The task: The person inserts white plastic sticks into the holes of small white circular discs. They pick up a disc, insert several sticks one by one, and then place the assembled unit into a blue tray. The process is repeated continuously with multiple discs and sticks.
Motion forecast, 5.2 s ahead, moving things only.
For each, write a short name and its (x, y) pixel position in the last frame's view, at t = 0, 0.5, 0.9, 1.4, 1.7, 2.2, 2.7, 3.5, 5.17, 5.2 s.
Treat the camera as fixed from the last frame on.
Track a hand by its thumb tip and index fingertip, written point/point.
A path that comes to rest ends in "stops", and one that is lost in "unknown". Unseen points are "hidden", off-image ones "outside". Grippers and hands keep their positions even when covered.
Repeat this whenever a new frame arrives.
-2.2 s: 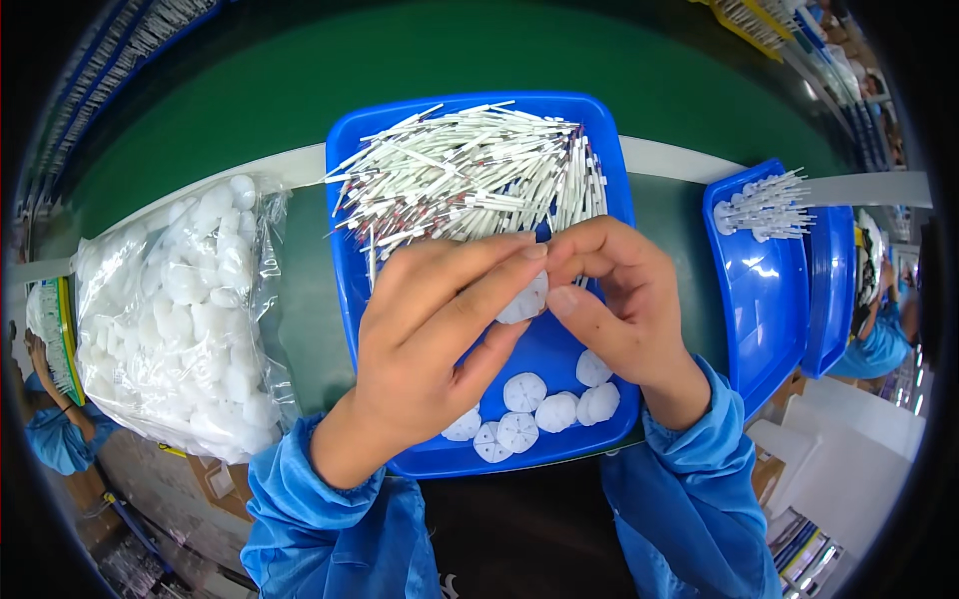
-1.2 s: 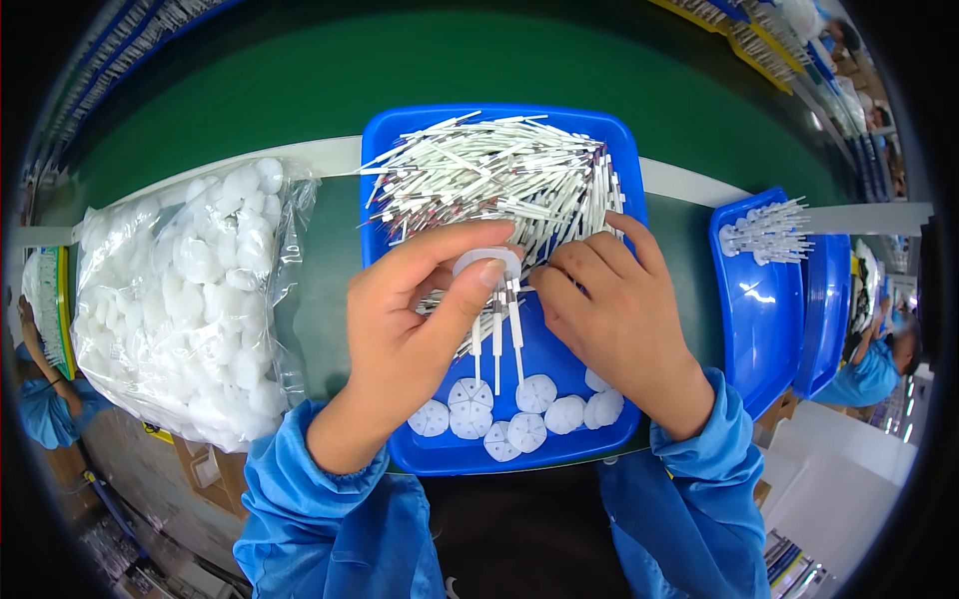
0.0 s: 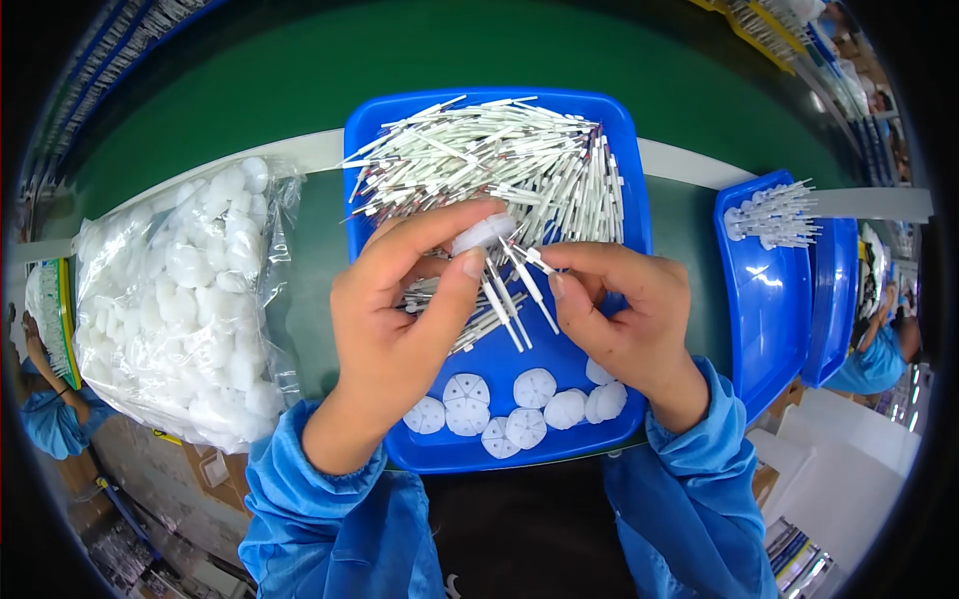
white perforated disc: (482, 234) (497, 248) (509, 264) (514, 272) (526, 293) (537, 292) (448, 249) (480, 241) (505, 277) (497, 274)
thin white plastic stick: (545, 268) (539, 266) (535, 265) (569, 284) hidden hidden hidden hidden hidden hidden
thin white plastic stick: hidden hidden hidden hidden hidden hidden hidden (545, 271) (565, 283) (553, 283)
left hand: (469, 257)/(477, 204) (479, 269)/(500, 222) (495, 290)/(506, 243) (523, 317)/(508, 238) (519, 322)/(534, 256) (523, 319)/(546, 255) (416, 247)/(445, 204) (457, 270)/(476, 208) (505, 314)/(491, 233) (506, 314)/(494, 233)
right hand: (548, 284)/(541, 253) (540, 280)/(544, 264) (536, 280)/(549, 270) (543, 292)/(556, 255) (548, 299)/(549, 248) (557, 292)/(562, 254) (521, 353)/(515, 346) (550, 285)/(540, 257) (548, 288)/(556, 248) (555, 287)/(561, 242)

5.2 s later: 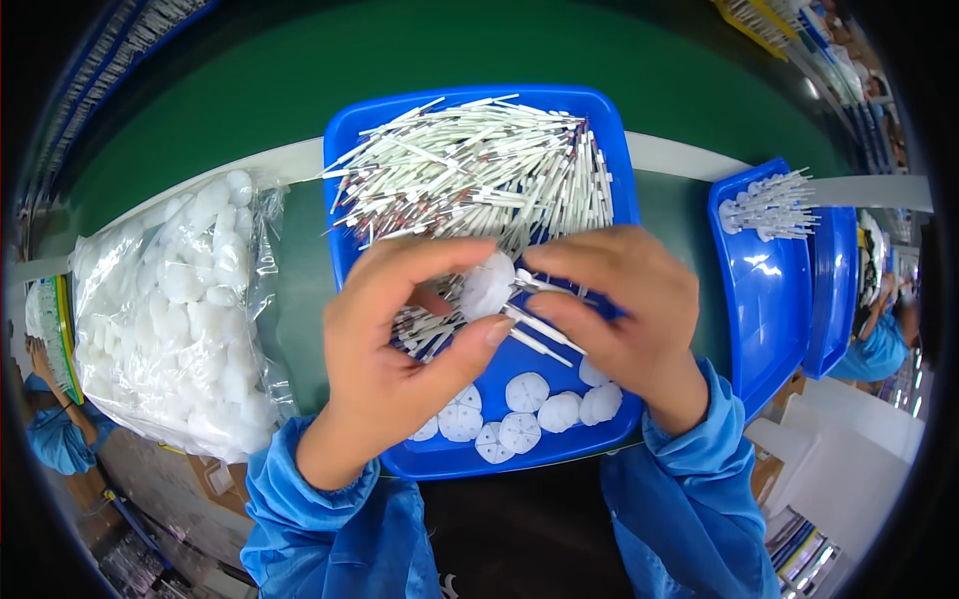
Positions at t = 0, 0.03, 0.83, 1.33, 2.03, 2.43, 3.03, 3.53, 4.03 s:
white perforated disc: (487, 286) (478, 283) (512, 309) (527, 320) (543, 348) (631, 316) (747, 253) (755, 239) (755, 239)
white perforated disc: (526, 392) (526, 392) (526, 392) (526, 392) (526, 392) (526, 392) (526, 392) (526, 392) (506, 392)
left hand: (491, 322)/(472, 240) (492, 321)/(474, 240) (503, 325)/(516, 274) (499, 325)/(533, 264) (502, 357)/(515, 342) (476, 373)/(496, 341) (439, 342)/(455, 326) (446, 357)/(462, 337) (489, 400)/(516, 369)
right hand: (535, 293)/(541, 252) (542, 291)/(545, 246) (534, 322)/(528, 271) (547, 303)/(546, 282) (569, 358)/(568, 343) (652, 330)/(664, 313) (749, 264)/(754, 261) (733, 268)/(735, 248) (582, 316)/(568, 302)

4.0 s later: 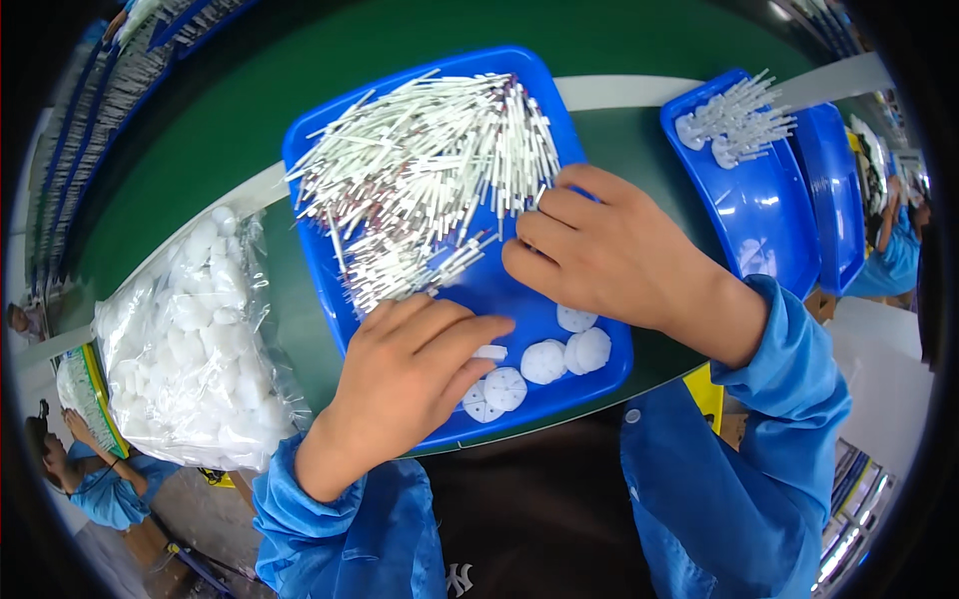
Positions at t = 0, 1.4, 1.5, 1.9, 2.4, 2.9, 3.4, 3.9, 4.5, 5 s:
white perforated disc: (487, 352) (433, 218) (438, 222) (438, 210) (455, 233) (475, 246) (415, 226) (410, 227) (394, 212) (426, 220)
thin white plastic stick: hidden (481, 215) (483, 210) (495, 209) (488, 231) (481, 254) (473, 278) (465, 277) (452, 243) hidden
thin white plastic stick: hidden hidden hidden hidden hidden hidden hidden (484, 236) (468, 229) (469, 216)
left hand: (478, 365)/(494, 329) (429, 240)/(434, 188) (434, 250)/(438, 190) (464, 254)/(435, 184) (464, 261)/(454, 205) (478, 274)/(478, 214) (431, 237)/(434, 187) (421, 240)/(418, 201) (395, 233)/(394, 181) (417, 247)/(426, 191)
right hand: (555, 266)/(536, 254) (472, 233)/(480, 213) (472, 226)/(482, 204) (480, 228)/(479, 198) (485, 245)/(472, 200) (496, 232)/(491, 211) (481, 118)/(469, 113) (485, 243)/(469, 225) (478, 244)/(462, 219) (461, 231)/(470, 217)

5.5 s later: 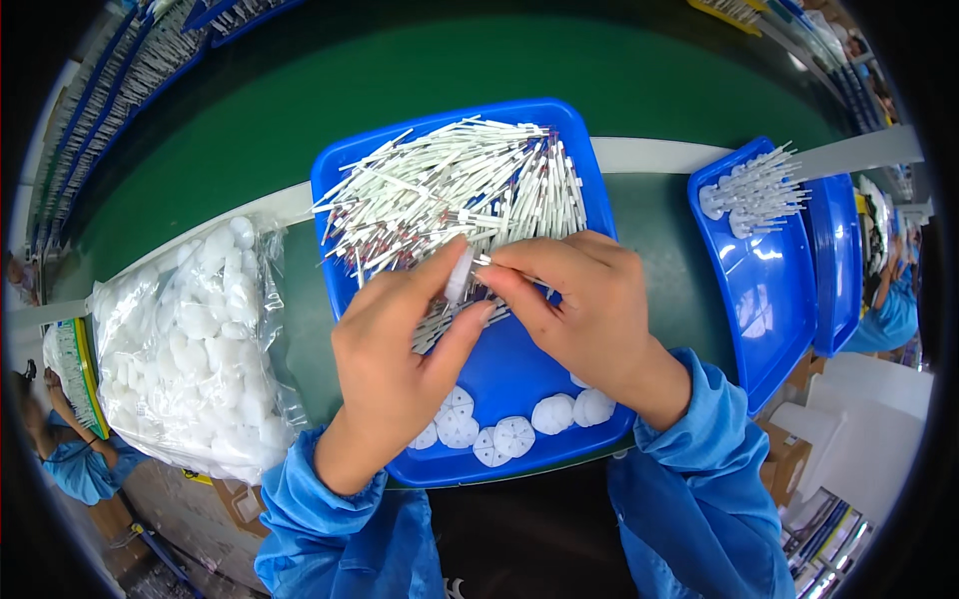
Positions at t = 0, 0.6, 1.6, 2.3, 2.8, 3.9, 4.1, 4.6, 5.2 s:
white perforated disc: (458, 276) (485, 305) (513, 345) (434, 265) (441, 265) (462, 286) (481, 302) (488, 296) (482, 285)
thin white plastic stick: (509, 270) hidden hidden (483, 332) (477, 323) hidden hidden hidden hidden
thin white plastic stick: hidden hidden hidden (507, 286) (494, 271) (502, 278) hidden hidden hidden
left hand: (469, 307)/(456, 246) (481, 325)/(492, 266) (529, 387)/(531, 326) (437, 282)/(432, 223) (444, 289)/(446, 235) (472, 318)/(450, 238) (480, 324)/(479, 256) (473, 326)/(487, 255) (480, 325)/(494, 263)
right hand: (489, 280)/(500, 269) (493, 314)/(494, 266) (488, 194)/(481, 179) (505, 298)/(495, 269) (498, 290)/(493, 270) (499, 283)/(489, 244) (505, 306)/(490, 255) (518, 299)/(506, 263) (526, 263)/(520, 242)

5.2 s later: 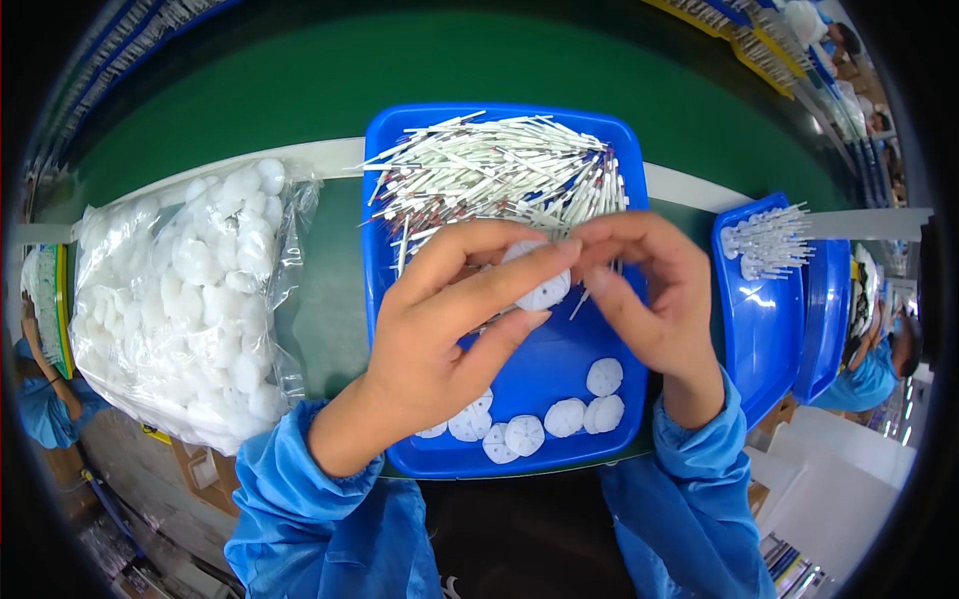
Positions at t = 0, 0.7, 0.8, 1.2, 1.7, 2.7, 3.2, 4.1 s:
white perforated disc: (536, 276) (495, 262) (495, 257) (505, 252) (516, 275) (532, 296) (531, 299) (515, 263)
left hand: (524, 315)/(555, 256) (488, 280)/(500, 226) (486, 277)/(499, 226) (492, 279)/(512, 225) (508, 301)/(519, 250) (513, 314)/(551, 263) (513, 315)/(555, 265) (472, 308)/(539, 231)
right hand: (577, 263)/(575, 242) (553, 288)/(547, 265) (552, 289)/(546, 264) (550, 294)/(550, 267) (540, 286)/(555, 276) (540, 313)/(551, 258) (543, 313)/(552, 265) (588, 277)/(590, 257)

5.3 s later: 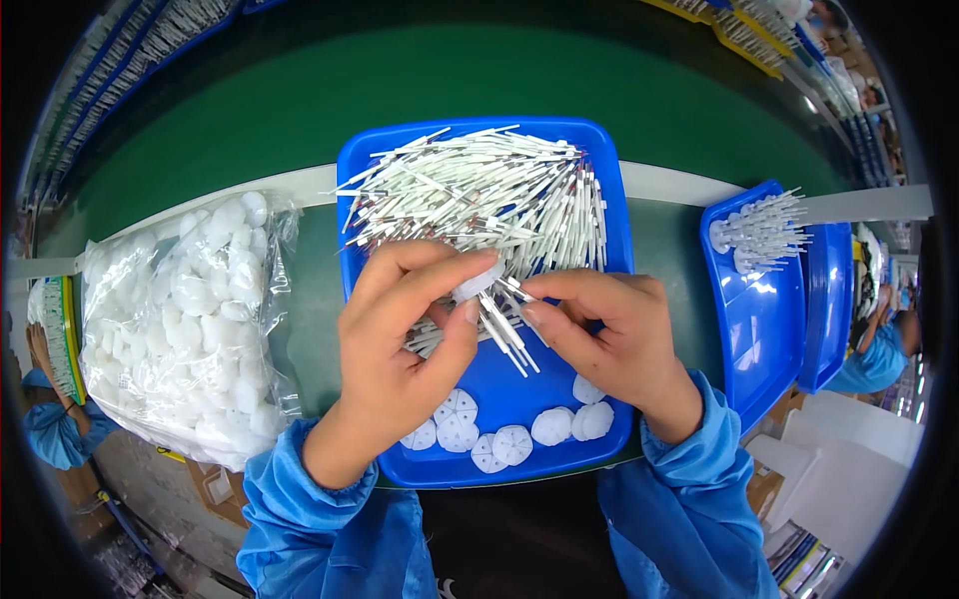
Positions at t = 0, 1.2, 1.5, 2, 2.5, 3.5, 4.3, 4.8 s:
white perforated disc: (478, 280) (498, 306) (505, 312) (515, 314) (533, 360) (740, 294) (734, 270) (734, 270)
left hand: (466, 309)/(489, 258) (500, 339)/(493, 267) (498, 341)/(510, 277) (494, 343)/(528, 279) (477, 396)/(513, 315) (461, 385)/(478, 356) (461, 374)/(479, 354) (442, 435)/(449, 395)
right hand: (526, 317)/(530, 297) (552, 310)/(546, 257) (534, 314)/(532, 275) (537, 325)/(541, 290) (568, 376)/(563, 360) (730, 317)/(738, 307) (622, 341)/(615, 327) (574, 329)/(589, 333)

